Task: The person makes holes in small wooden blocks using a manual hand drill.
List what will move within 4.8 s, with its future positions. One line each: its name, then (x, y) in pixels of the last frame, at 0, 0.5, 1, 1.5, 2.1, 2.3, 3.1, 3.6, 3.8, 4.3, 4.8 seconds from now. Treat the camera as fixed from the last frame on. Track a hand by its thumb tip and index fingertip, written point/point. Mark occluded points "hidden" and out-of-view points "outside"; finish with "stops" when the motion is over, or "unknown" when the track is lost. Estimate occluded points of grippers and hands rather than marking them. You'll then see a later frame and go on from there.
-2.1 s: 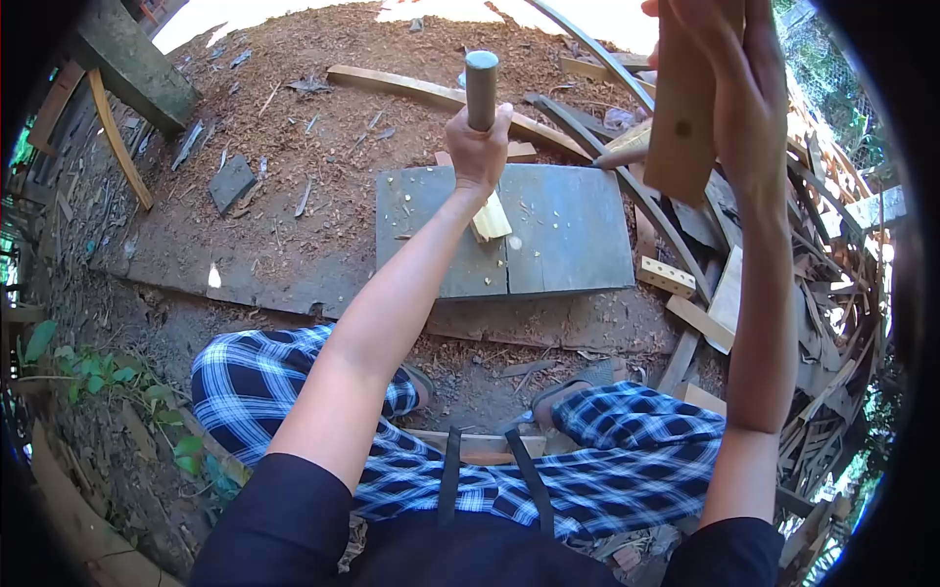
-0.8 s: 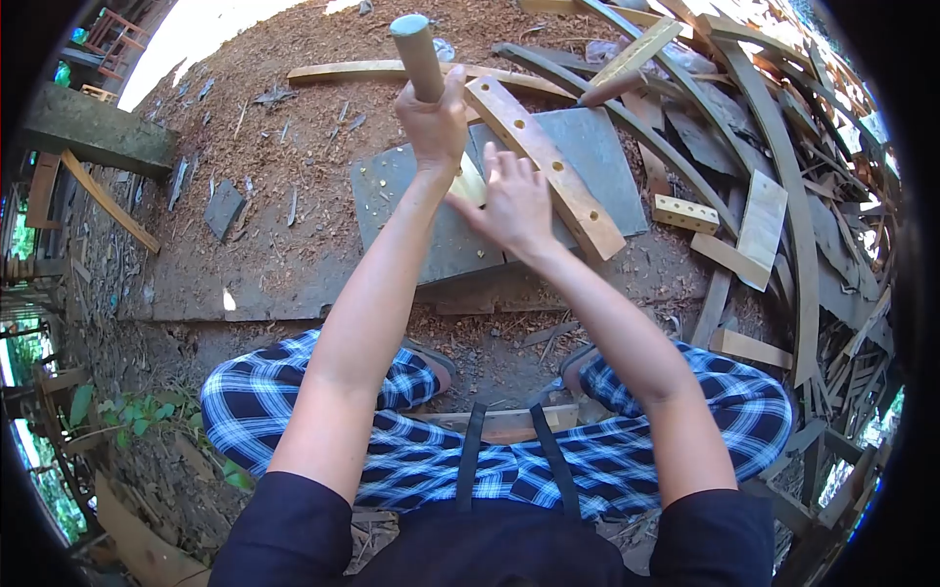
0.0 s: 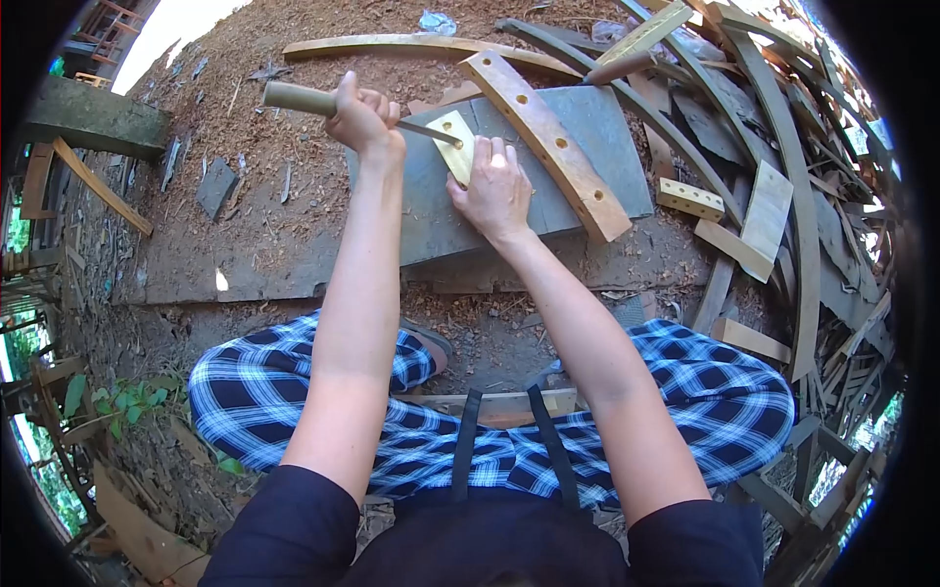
chisel with cylindrical handle: (352, 107) (358, 79) (346, 141) (311, 134) (340, 100) (349, 89) (372, 70) (358, 75) (366, 72) (367, 76) (391, 40)
long curved wooden plank with holes: (552, 141) (552, 141) (552, 141) (552, 141) (552, 141) (552, 141) (552, 141) (538, 133) (541, 134) (543, 133) (537, 81)
left hand: (349, 71)/(351, 99) (369, 47)/(367, 77) (312, 121)/(332, 133) (289, 108)/(302, 124) (331, 62)/(335, 90) (353, 49)/(352, 77) (394, 36)/(392, 60) (371, 35)/(369, 63) (383, 35)/(382, 60) (381, 38)/(387, 61) (419, 33)/(419, 41)
right hand: (456, 175)/(480, 145) (454, 178)/(487, 137) (451, 180)/(496, 139) (465, 150)/(448, 118) (465, 141)/(438, 96) (464, 147)/(440, 105) (507, 153)/(521, 99) (549, 179)/(567, 125) (549, 179)/(567, 125) (553, 177)/(570, 123) (557, 124)/(575, 75)

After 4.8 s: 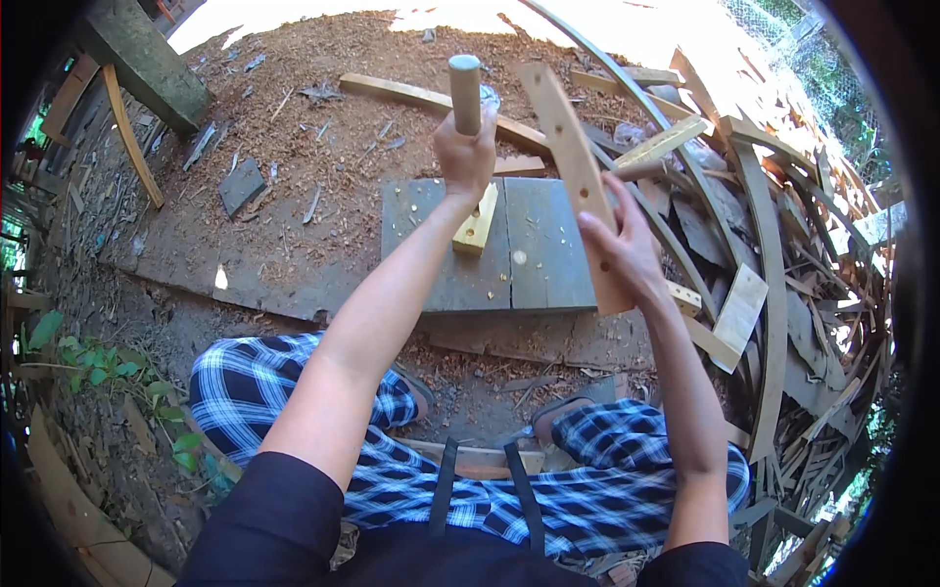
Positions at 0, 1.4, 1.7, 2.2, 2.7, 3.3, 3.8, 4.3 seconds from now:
chisel with cylindrical handle: (467, 109) (481, 128) (479, 133) (479, 121) (538, 111) (446, 155) (444, 128) (452, 135)
long curved wooden plank with holes: (579, 179) (546, 217) (553, 225) stops
small pale wooden block with two holes: (476, 220) (476, 220) (490, 220) (488, 210) (492, 193) (488, 215) (463, 216) (464, 214)
left hand: (492, 111)/(489, 117) (505, 123)/(503, 135) (502, 118)/(503, 140) (494, 93)/(492, 109) (550, 112)/(540, 115) (472, 129)/(464, 153) (469, 85)/(449, 112) (473, 91)/(458, 123)
right hand: (586, 217)/(604, 178) (543, 251)/(566, 203) (462, 239)/(508, 205) (469, 229)/(508, 199) (468, 226)/(511, 204) (471, 236)/(508, 208) (484, 230)/(471, 193) (488, 231)/(474, 193)

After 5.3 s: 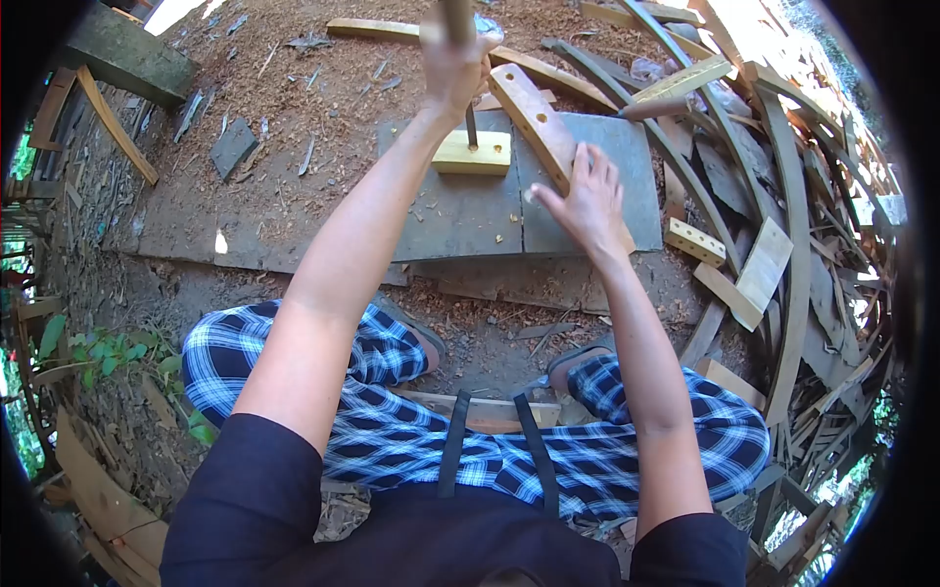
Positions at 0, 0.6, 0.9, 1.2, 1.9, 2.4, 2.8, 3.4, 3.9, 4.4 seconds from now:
chisel with cylindrical handle: (461, 51) (471, 47) (474, 51) (471, 53) (460, 58) (412, 73) (450, 69) (341, 139) (357, 100) (395, 81)
long curved wooden plank with holes: (561, 151) outside (573, 24) (573, 13) (586, 156) stops
left hand: (497, 38)/(480, 60) (507, 47)/(498, 69) (511, 53)/(497, 79) (506, 50)/(492, 75) (502, 52)/(489, 69) (448, 47)/(432, 74) (474, 46)/(467, 71) (311, 113)/(326, 133) (346, 64)/(355, 93) (404, 43)/(402, 70)
right hand: (555, 187)/(584, 141) outside (581, 55)/(600, 5) (581, 36)/outside (483, 177)/(496, 115) (476, 180)/(488, 138) (475, 181)/(488, 139) (502, 158)/(460, 126) (442, 166)/(512, 132) (476, 194)/(512, 150)

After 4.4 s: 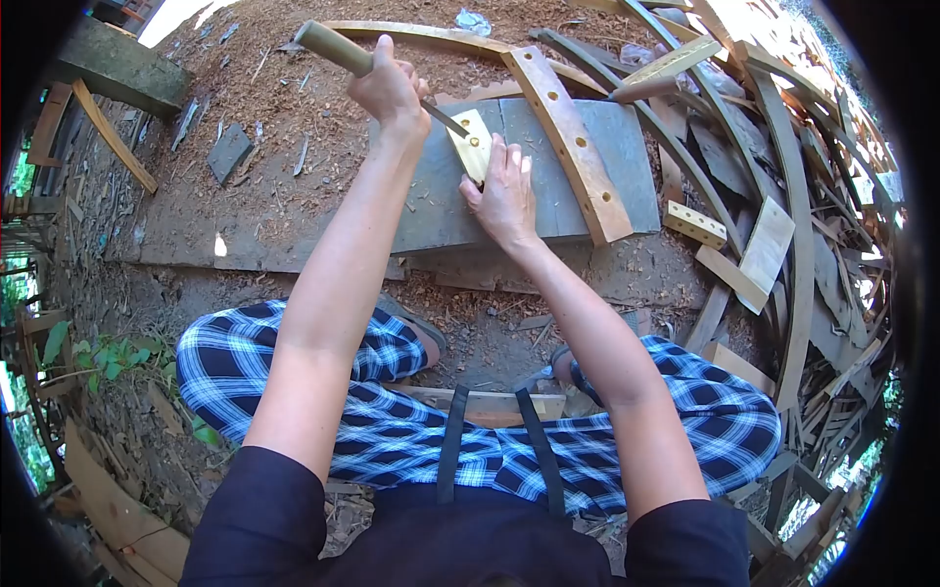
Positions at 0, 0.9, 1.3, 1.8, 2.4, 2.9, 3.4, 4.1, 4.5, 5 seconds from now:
chisel with cylindrical handle: (378, 73) (418, 49) (474, 35) (466, 36) (460, 37) (450, 41) (417, 65) (379, 84) (388, 55) (413, 58)
long curved wooden plank with holes: (571, 139) (571, 139) (566, 133) outside (548, 5) (584, 137) stops
left hand: (384, 37)/(384, 63) (434, 27)/(436, 44) (495, 29)/(489, 33) (487, 32)/(483, 42) (488, 33)/(485, 54) (482, 30)/(476, 53) (432, 34)/(420, 48) (391, 45)/(390, 69) (411, 23)/(403, 52) (434, 27)/(426, 52)
right hand: (467, 183)/(500, 137) (465, 180)/(497, 137) (573, 175)/(603, 158) outside (564, 69)/outside (511, 171)/(556, 114) (460, 175)/(490, 138) (464, 173)/(486, 133) (499, 166)/(461, 130) (505, 168)/(460, 126)

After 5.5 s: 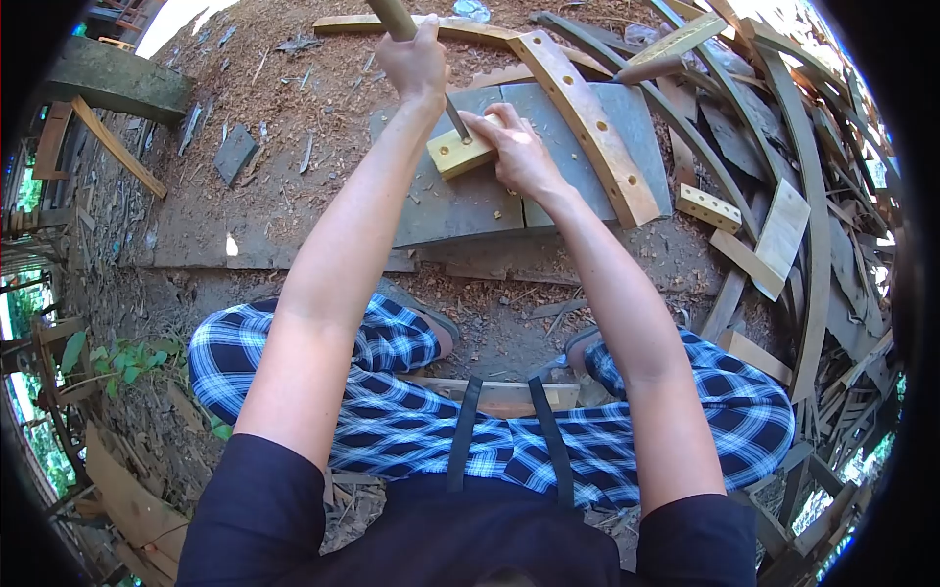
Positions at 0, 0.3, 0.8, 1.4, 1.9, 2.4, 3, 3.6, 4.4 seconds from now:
chisel with cylindrical handle: (414, 51) (413, 44) (432, 31) (442, 33) (429, 30) (429, 48) (392, 98) (349, 108) (399, 48)
long curved wooden plank with holes: (590, 125) (590, 125) outside outside (572, 113) (581, 123) stops
small pale wooden block with two holes: (463, 148) (470, 144) (470, 144) (470, 144) (470, 144) (467, 150) (464, 152) (472, 130) (469, 128)
left hand: (435, 16)/(424, 37) (438, 19)/(434, 41) (461, 28)/(460, 37) (468, 26)/(467, 53) (454, 19)/(457, 42) (452, 17)/(447, 40) (388, 67)/(386, 80) (332, 78)/(342, 94) (406, 14)/(402, 34)
right hand: (508, 155)/(461, 114) (542, 119)/(558, 70) outside unknown

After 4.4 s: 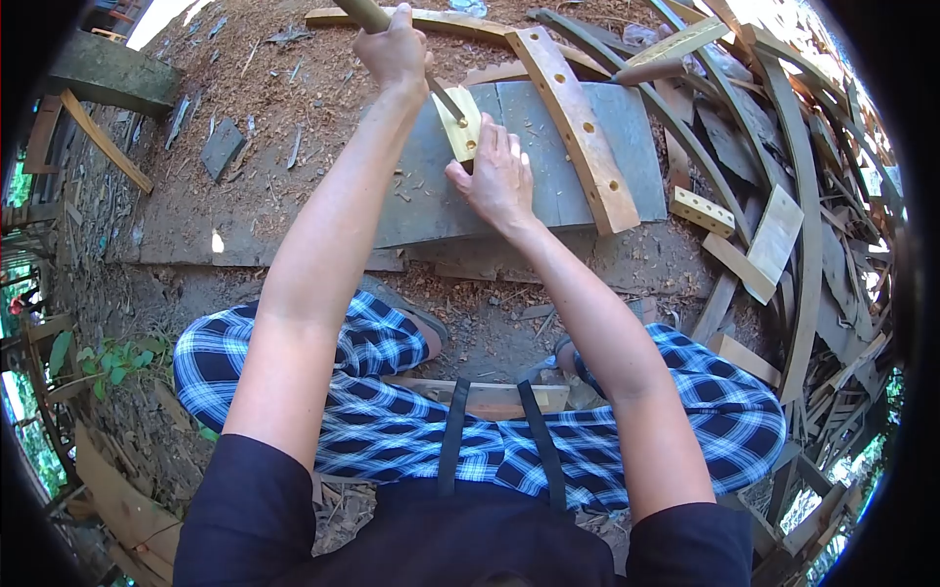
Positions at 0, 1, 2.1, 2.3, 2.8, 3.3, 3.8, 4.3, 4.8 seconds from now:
chisel with cylindrical handle: (394, 41) (391, 40) (441, 28) (428, 25) (430, 30) (442, 38) (468, 44) (363, 23) (418, 29)
long curved wooden plank with holes: (579, 126) (579, 126) (699, 20) (566, 20) (594, 138) stops
left hand: (403, 6)/(397, 26) (410, 8)/(407, 30) (471, 21)/(471, 28) (463, 20)/(463, 30) (469, 20)/(469, 47) (460, 4)/(454, 23) (502, 18)/(483, 21) outside/(372, 12) outside/(433, 25)

